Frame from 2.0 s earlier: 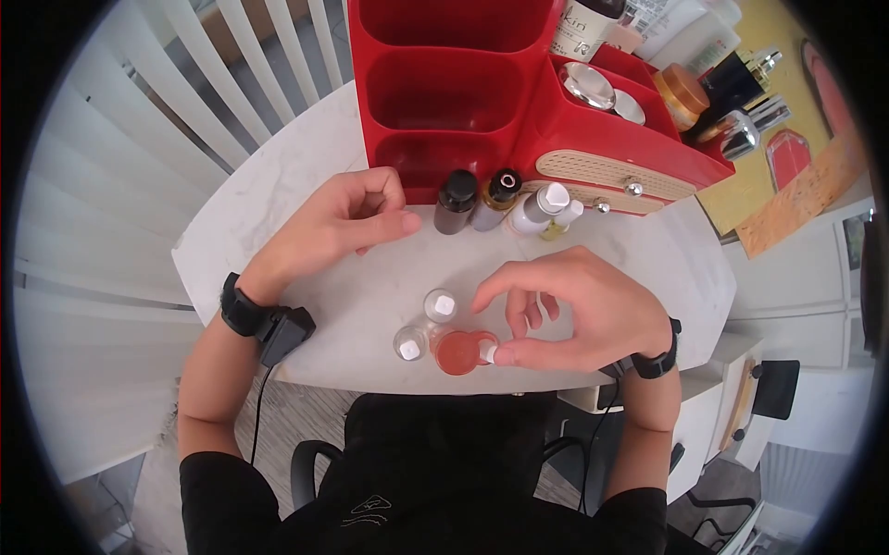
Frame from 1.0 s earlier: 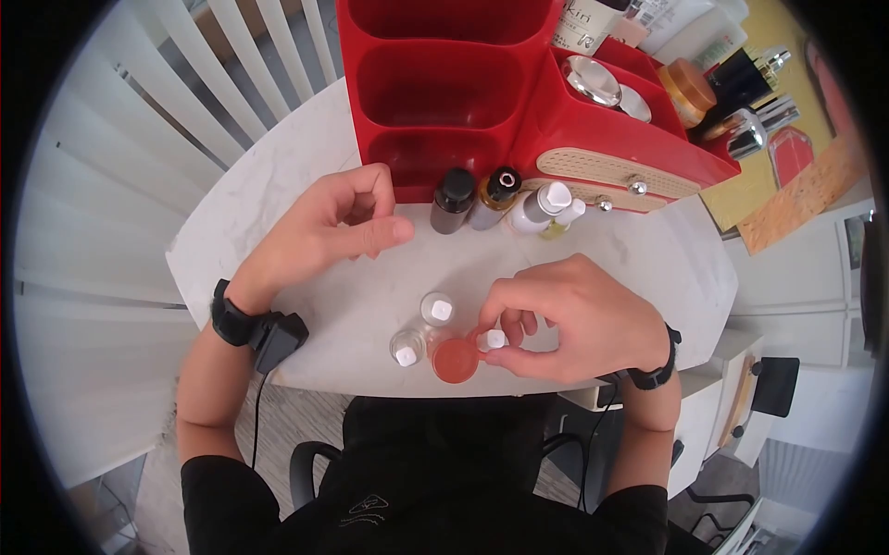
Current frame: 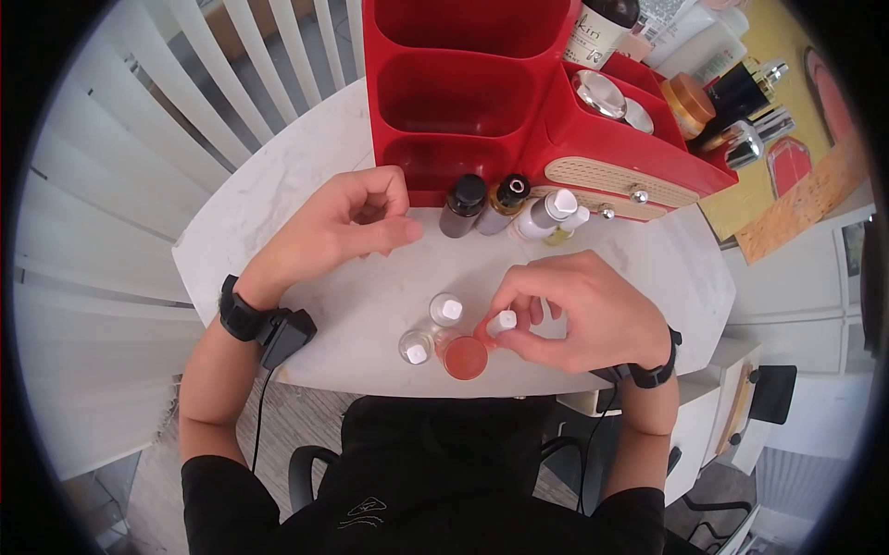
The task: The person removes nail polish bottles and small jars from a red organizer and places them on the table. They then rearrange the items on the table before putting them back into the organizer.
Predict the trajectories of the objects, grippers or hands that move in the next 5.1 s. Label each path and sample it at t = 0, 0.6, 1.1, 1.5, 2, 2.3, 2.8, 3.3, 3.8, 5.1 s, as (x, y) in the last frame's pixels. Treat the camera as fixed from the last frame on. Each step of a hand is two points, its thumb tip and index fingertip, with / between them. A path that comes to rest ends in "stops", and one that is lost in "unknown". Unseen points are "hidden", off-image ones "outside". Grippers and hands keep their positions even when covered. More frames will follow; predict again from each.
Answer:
coral nail polish bottle with white cap: (497, 326) (483, 239) stops
clear nail polish bottle with white cap: (447, 309) (447, 309) (445, 296) (423, 216) (426, 207) stops
clear nail polish bottle with white cap: (415, 348) (415, 348) (415, 348) (415, 348) (415, 348) (415, 348) (413, 305) (396, 205) (403, 214) (432, 336)
tall orange-red bottle: (463, 355) (463, 355) (463, 355) (485, 342) (527, 246) (528, 241) (535, 244) (526, 279) (451, 228) (445, 235)
left hand: (411, 233)/(376, 229) (411, 299)/(430, 280) (435, 315)/(457, 296) (417, 223)/(427, 201) (415, 210)/(424, 182) (386, 256)/(402, 213) (400, 318)/(410, 302) (396, 200)/(396, 184) (394, 235)/(400, 190) (418, 347)/(433, 325)
right hand: (508, 336)/(511, 317) (490, 252)/(492, 231) (476, 376)/(470, 329) (494, 360)/(482, 326) (530, 269)/(537, 223) (534, 258)/(535, 211) (544, 263)/(538, 213) (531, 296)/(528, 251) (449, 257)/(453, 209) (484, 349)/(467, 316)

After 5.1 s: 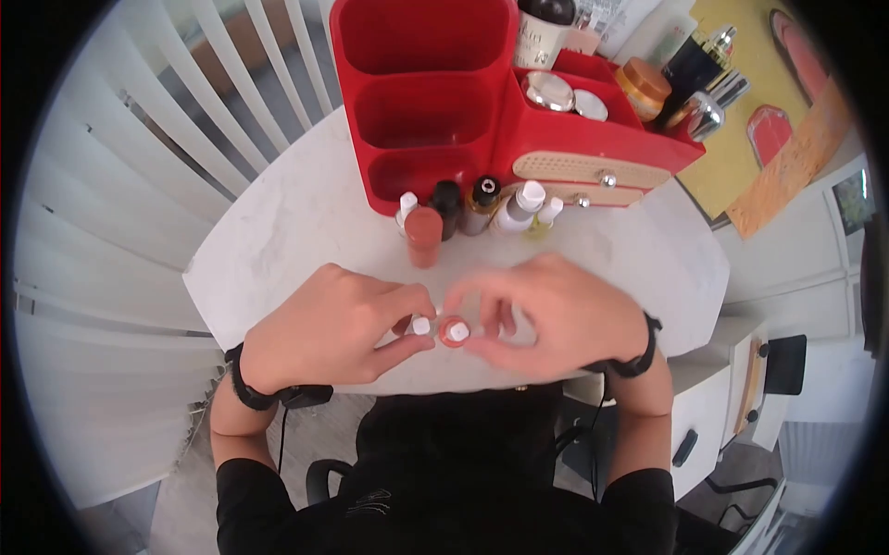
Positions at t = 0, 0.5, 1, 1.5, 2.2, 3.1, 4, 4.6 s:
clear nail polish bottle with white cap: (406, 211) (413, 214) (394, 275) (386, 338) stops
tall orange-red bottle: (424, 236) (449, 251) (502, 336) stops
dark brown bottle with black cap: (446, 205) (446, 205) (446, 205) (446, 205) (446, 205) (390, 302) stops
amber bottle with black ring-top cap: (479, 205) (479, 205) (479, 205) (479, 205) (450, 285) (436, 303) stops
white pump bottle: (520, 208) (520, 208) (520, 208) (520, 208) (520, 208) (504, 235) (480, 305) (480, 305)
yellow nail polish bottle with white cap: (545, 218) (545, 218) (545, 218) hidden hidden hidden (533, 230) (505, 301)
left hand: (412, 341)/(422, 319) (399, 218)/(401, 192) (388, 276)/(393, 260) (373, 355)/(388, 334) (422, 239)/(431, 190) (365, 329)/(390, 289) (347, 326)/(395, 289) (361, 341)/(407, 291)
right hand: (470, 336)/(450, 306) (444, 277)/(453, 237) (503, 359)/(501, 318) (494, 232)/(481, 179) (472, 296)/(460, 269) (512, 249)/(502, 221) (542, 231)/(535, 218) (549, 319)/(524, 296)

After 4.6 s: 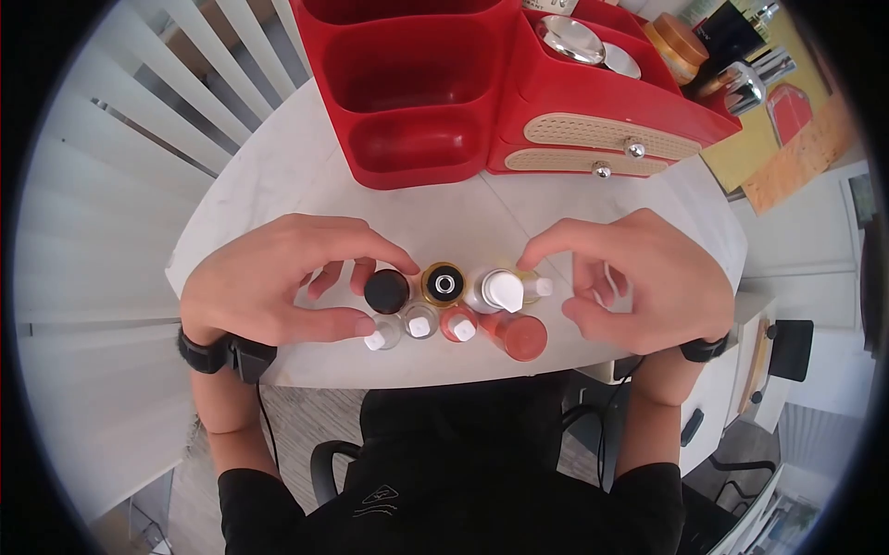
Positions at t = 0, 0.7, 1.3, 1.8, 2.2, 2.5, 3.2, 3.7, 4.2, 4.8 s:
clear nail polish bottle with white cap: (382, 333) (382, 333) (382, 333) (382, 333) (382, 332) (378, 328) (372, 291) (444, 242) (481, 215) (476, 212)
tall orange-red bottle: (517, 334) (517, 334) (517, 334) (517, 334) (517, 334) (517, 334) (517, 334) (541, 314) (555, 200) (538, 176)
dark brown bottle with black cap: (388, 291) (365, 192) (356, 176) (354, 183) stops
amber bottle with black ring-top cap: (443, 284) (442, 242) (397, 178) stops
white pump bottle: (497, 290) (497, 290) (497, 290) (484, 225) (456, 167) (447, 173) stops
left hand: (354, 332)/(406, 271) (353, 210)/(359, 172) (341, 201)/(334, 158) (361, 376)/(387, 326) (368, 353)/(383, 324) (365, 344)/(376, 322) (365, 308)/(374, 285) (432, 254)/(438, 231) (460, 235)/(480, 196) (416, 342)/(426, 303)
right hand: (574, 304)/(546, 276) (465, 258)/(472, 237) (471, 211)/(466, 159) (499, 228)/(497, 206) (489, 183)/(466, 138) (556, 293)/(538, 254) (524, 215)/(519, 179) (523, 338)/(532, 294) (536, 216)/(553, 186) (508, 299)/(525, 253)

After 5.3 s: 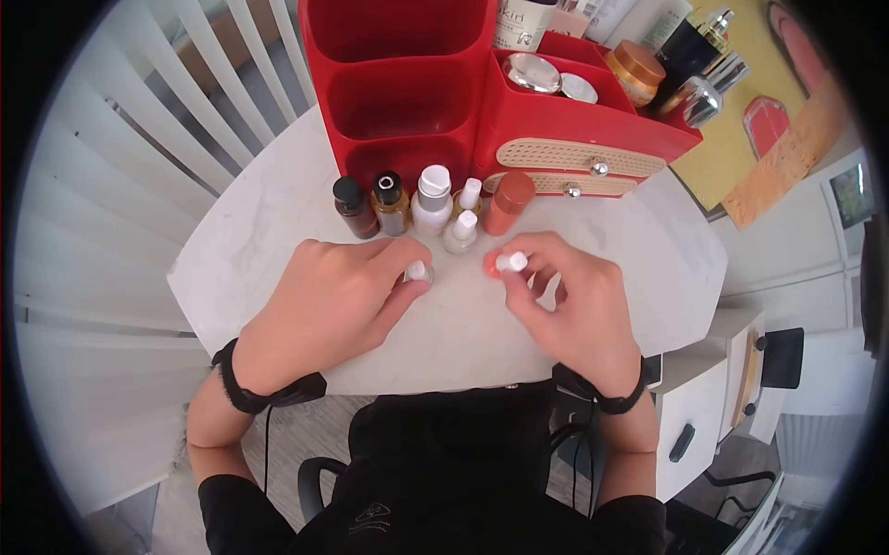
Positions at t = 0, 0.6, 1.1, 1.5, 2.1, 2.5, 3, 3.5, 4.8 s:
coral nail polish bottle with white cap: (504, 262) (491, 234) stops
clear nail polish bottle with white cap: (461, 232) (461, 232) (461, 232) (461, 232) (461, 232) (461, 232) (461, 232) (461, 232) (435, 307)
clear nail polish bottle with white cap: (418, 273) (434, 239) (426, 238) (426, 239) (458, 312) (460, 314) (457, 320) (442, 339) (442, 339)
dark brown bottle with black cap: (354, 207) (354, 207) (354, 207) (344, 219) (407, 307) (409, 316) (407, 326) stops
amber bottle with black ring-top cap: (390, 203) (390, 203) (390, 203) (390, 203) (390, 203) (390, 203) (390, 203) (390, 203) (362, 341)
left hand: (409, 285)/(415, 270) (427, 250)/(435, 221) (344, 210)/(340, 167) (337, 234)/(338, 203) (395, 328)/(405, 297) (398, 343)/(410, 312) (395, 351)/(407, 316) (360, 210)/(361, 175) (343, 375)/(358, 322)
right hand: (509, 279)/(512, 260) (515, 253)/(526, 220) (486, 225)/(482, 206) (443, 251)/(437, 228) (482, 320)/(483, 305) (483, 322)/(485, 309) (480, 327)/(483, 315) (463, 333)/(454, 299) (463, 317)/(448, 295)

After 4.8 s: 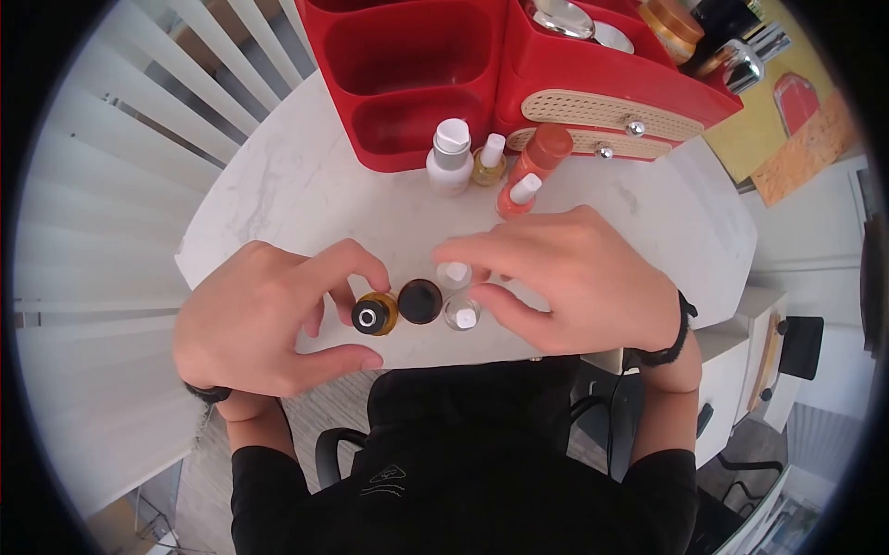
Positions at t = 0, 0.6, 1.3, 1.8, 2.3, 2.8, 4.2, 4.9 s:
coral nail polish bottle with white cap: (518, 196) (519, 203) (493, 296) stops
tall orange-red bottle: (540, 155) (540, 155) (540, 155) (540, 150) (512, 243) (513, 254) (518, 221) (497, 143)
white pump bottle: (450, 155) (454, 156) (402, 176) (378, 265) (377, 266) (377, 266) (387, 253) (444, 158)
left hand: (353, 351)/(368, 293) (444, 168)/(446, 129) (383, 200)/(392, 162) (337, 292)/(378, 248) (330, 293)/(384, 240) (328, 295)/(381, 244) (363, 273)/(387, 238) (425, 172)/(429, 136)
right hand: (486, 285)/(469, 261) (532, 207)/(529, 197) (527, 288)/(528, 260) (522, 181)/(565, 152) (527, 265)/(523, 222) (530, 189)/(503, 141) (519, 251)/(529, 224) (510, 161)/(501, 105)

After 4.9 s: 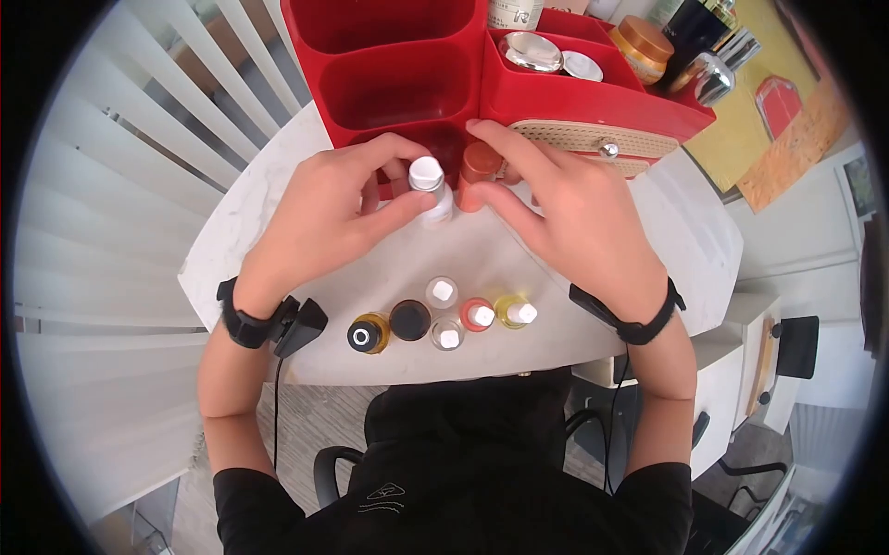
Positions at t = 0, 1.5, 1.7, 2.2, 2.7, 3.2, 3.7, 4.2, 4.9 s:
coral nail polish bottle with white cap: (478, 315) (478, 315) (480, 311) (469, 214) stops
clear nail polish bottle with white cap: (442, 293) (442, 293) (442, 293) (442, 293) (442, 293) (503, 236) (503, 221) stops
clear nail polish bottle with white cap: (447, 334) (447, 334) (447, 334) (447, 334) (447, 334) (447, 334) (447, 334) (438, 320) (364, 207)
dark brown bottle with black cap: (408, 319) (409, 319) (406, 312) (389, 198) (389, 190) stops
amber bottle with black ring-top cap: (367, 333) (367, 333) (367, 333) (367, 333) (367, 333) (397, 260) (420, 219) stops
left hand: (414, 202)/(417, 167) (386, 334)/(401, 305) (385, 328)/(398, 298) (371, 216)/(376, 178) (348, 300)/(371, 249) (384, 285)/(398, 254) (412, 256)/(424, 211) (408, 340)/(430, 323) (343, 206)/(352, 183)
right hand: (490, 189)/(480, 138) (508, 300)/(499, 272) (501, 321)/(501, 305) (483, 221)/(480, 203) (469, 304)/(448, 283) (517, 243)/(511, 225) (518, 229)/(510, 199) (518, 235)/(512, 204) (520, 227)/(509, 205)

